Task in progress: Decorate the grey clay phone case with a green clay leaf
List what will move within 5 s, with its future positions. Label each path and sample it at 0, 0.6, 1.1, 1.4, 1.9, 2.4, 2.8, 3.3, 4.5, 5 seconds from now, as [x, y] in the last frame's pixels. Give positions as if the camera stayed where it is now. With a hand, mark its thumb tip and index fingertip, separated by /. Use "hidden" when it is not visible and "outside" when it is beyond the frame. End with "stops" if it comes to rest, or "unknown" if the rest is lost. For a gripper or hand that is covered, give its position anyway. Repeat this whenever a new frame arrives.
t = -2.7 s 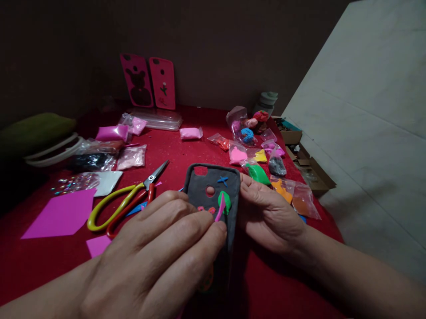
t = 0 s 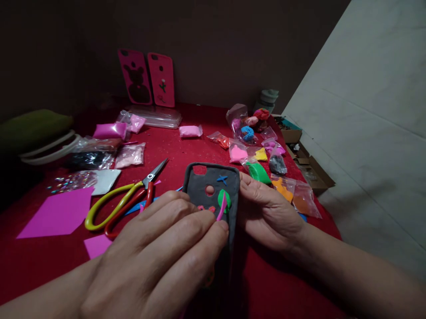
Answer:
left hand: [195, 272]/[225, 226] [194, 282]/[223, 226] [192, 273]/[226, 224] [197, 282]/[224, 233] [190, 284]/[220, 228] [204, 292]/[224, 236] [203, 281]/[229, 234] unknown
right hand: [234, 182]/[239, 189] [234, 185]/[239, 189] [234, 184]/[239, 189] [235, 181]/[238, 187] [235, 181]/[232, 181] [234, 179]/[225, 175] [233, 181]/[228, 180] [231, 180]/[230, 184] stops

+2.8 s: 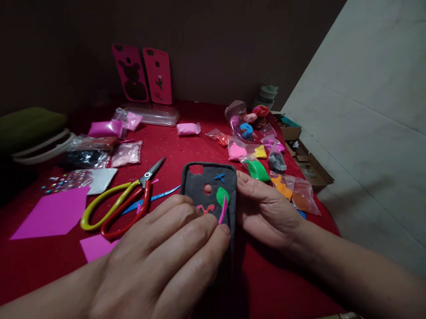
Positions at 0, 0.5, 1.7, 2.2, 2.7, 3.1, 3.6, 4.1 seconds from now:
right hand: [231, 179]/[226, 177] [229, 178]/[229, 181] [230, 181]/[229, 183] [228, 181]/[229, 184] [229, 181]/[231, 185] [229, 183]/[228, 185] [227, 182]/[229, 186] [227, 181]/[232, 187]

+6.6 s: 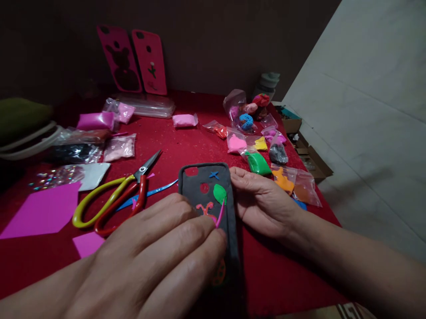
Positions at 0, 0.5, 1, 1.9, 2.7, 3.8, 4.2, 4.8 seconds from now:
pink sculpting tool: hidden [212, 213] [212, 210] [213, 210] [214, 216] [215, 217] [216, 220] [218, 221]

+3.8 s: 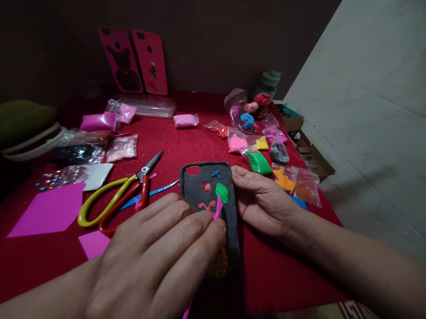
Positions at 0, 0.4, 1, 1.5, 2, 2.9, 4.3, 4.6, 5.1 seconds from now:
grey clay phone case: [208, 201] [208, 202] [208, 203] [208, 202] [209, 202] [212, 210] [208, 202] stops
pink sculpting tool: [216, 216] [217, 220] [219, 221] [217, 217] [219, 216] [227, 236] [222, 216] stops
left hand: [197, 273]/[225, 238] [195, 265]/[221, 229] [196, 279]/[224, 237] [197, 279]/[221, 233] [205, 279]/[226, 233] [209, 281]/[229, 252] [207, 285]/[228, 233] [202, 265]/[227, 230] [200, 276]/[222, 228]
right hand: [227, 175]/[225, 176] [227, 176]/[227, 177] [227, 175]/[230, 179] [227, 176]/[232, 180] [226, 174]/[233, 180] [227, 175]/[232, 178] [227, 175]/[232, 180] stops

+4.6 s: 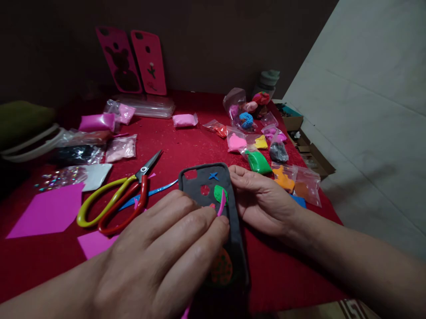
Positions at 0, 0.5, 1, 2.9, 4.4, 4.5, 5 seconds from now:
grey clay phone case: [207, 201] [207, 201] [207, 201] [209, 201] [213, 195] stops
left hand: [201, 264]/[225, 229] [198, 275]/[221, 227] [198, 272]/[220, 223] [206, 282]/[229, 229] unknown
right hand: [225, 175]/[231, 181] [225, 175]/[232, 181] [225, 174]/[231, 180] [226, 174]/[229, 177] [228, 170]/[232, 172] stops

